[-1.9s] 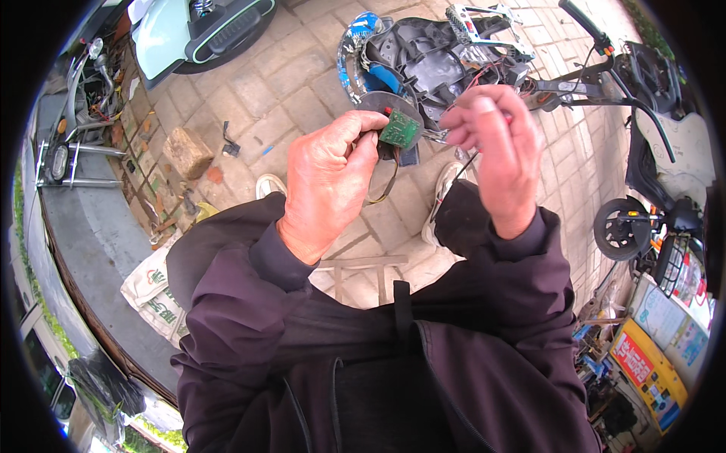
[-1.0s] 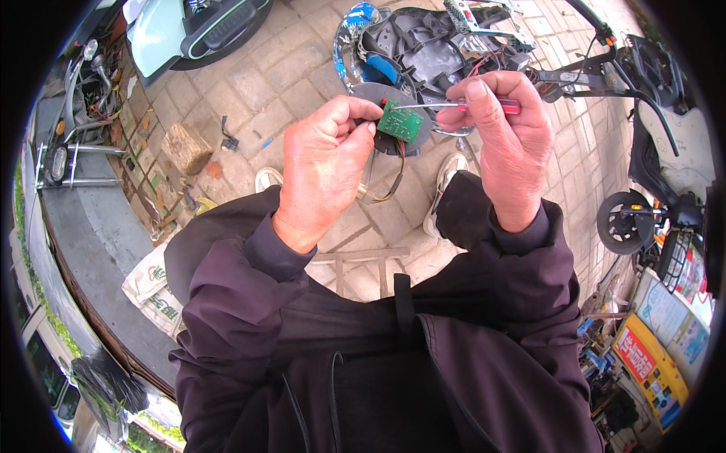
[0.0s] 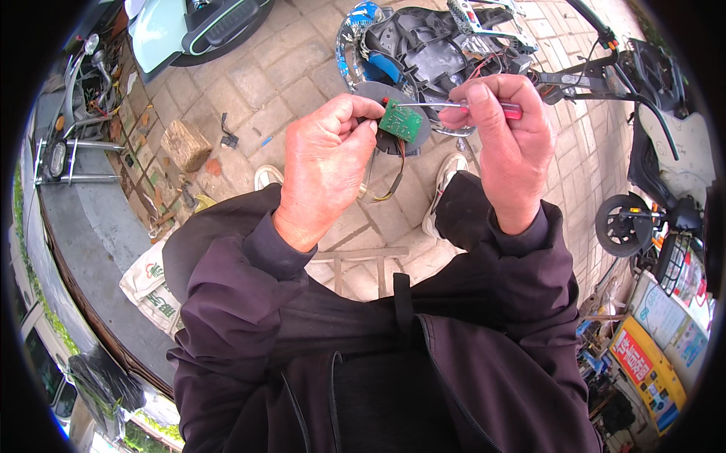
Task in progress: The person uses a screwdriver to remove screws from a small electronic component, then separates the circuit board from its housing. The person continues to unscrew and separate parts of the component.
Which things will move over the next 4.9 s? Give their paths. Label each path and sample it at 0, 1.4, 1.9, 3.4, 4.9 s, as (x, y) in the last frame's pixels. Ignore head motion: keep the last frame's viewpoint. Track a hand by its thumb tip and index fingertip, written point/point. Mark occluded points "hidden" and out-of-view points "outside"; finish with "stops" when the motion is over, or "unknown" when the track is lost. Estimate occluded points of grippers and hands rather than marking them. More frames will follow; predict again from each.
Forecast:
green circuit board with wires: (399, 122) (396, 122) (397, 123) (393, 110) (387, 97)
black oval plastic plate with holes: (387, 110) (383, 111) (384, 111) (381, 93) (370, 83)
left hand: (376, 126)/(385, 113) (368, 125)/(384, 115) (368, 125)/(385, 114) (363, 128)/(382, 106) (357, 109)/(368, 92)
right hand: (470, 87)/(471, 93) (449, 110)/(468, 88) (452, 109)/(470, 84) (473, 98)/(478, 88) (469, 104)/(473, 92)

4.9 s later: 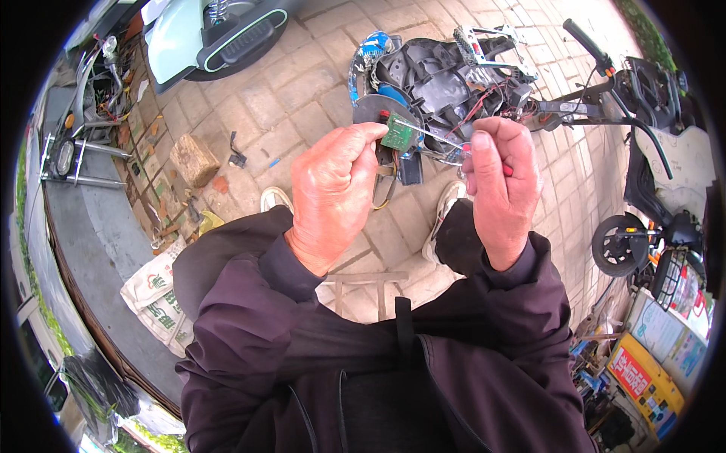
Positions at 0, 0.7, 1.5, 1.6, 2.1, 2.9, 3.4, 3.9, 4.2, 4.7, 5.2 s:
red-handled screwdriver: (458, 145) (465, 141) (474, 146) (480, 145) (463, 158) (431, 177) (451, 165) (463, 160) (463, 164) (492, 166) hidden
green circuit board with wires: (398, 134) (404, 140) (406, 142) (408, 143) (402, 131) (418, 138) (419, 135) (427, 149) (431, 147) (455, 144) (486, 151)
black oval plastic plate with holes: (383, 119) (390, 124) (392, 126) (393, 128) (397, 136) (407, 144) (407, 135) (413, 139) (404, 144) (405, 133) (391, 121)
left hand: (370, 143)/(381, 128) (375, 149)/(386, 134) (376, 151)/(388, 137) (376, 151)/(389, 138) (373, 140)/(376, 128) (386, 143)/(388, 136) (386, 141)/(386, 133) (396, 154)/(403, 140) (392, 153)/(385, 126) (383, 137)/(363, 102) (358, 127)/(332, 85)
right hand: (473, 142)/(477, 130) (467, 147)/(480, 119) (480, 152)/(496, 117) (485, 152)/(501, 118) (473, 164)/(482, 130) (429, 180)/(440, 157) (467, 164)/(469, 143) (430, 171)/(445, 135) (431, 168)/(444, 135) (457, 167)/(455, 136) (515, 162)/(465, 127)

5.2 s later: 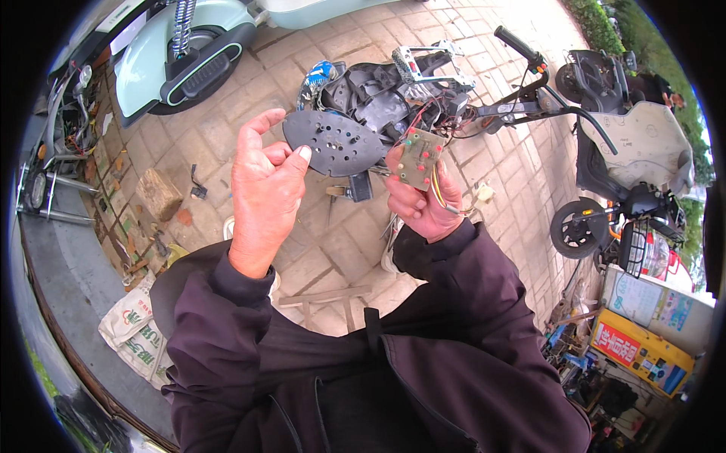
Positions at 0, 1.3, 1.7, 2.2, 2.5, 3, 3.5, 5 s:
green circuit board with wires: (419, 159) (438, 181) (413, 198) (398, 212) (398, 213) (392, 195) (387, 200) (372, 169)
black oval plastic plate with holes: (334, 143) (355, 155) (347, 146) (340, 141) (340, 141) (336, 138) (342, 138) (344, 156)
left hand: (306, 151)/(283, 116) (326, 155)/(314, 132) (319, 148)/(308, 126) (314, 143)/(301, 125) (315, 143)/(301, 124) (308, 142)/(297, 122) (314, 143)/(297, 120) (334, 160)/(320, 139)
right hand: (446, 164)/(399, 140) (463, 177)/(420, 170) (442, 197)/(389, 178) (423, 208)/(367, 200) (423, 208)/(365, 199) (419, 189)/(364, 186) (413, 197)/(361, 184) (383, 176)/(370, 154)

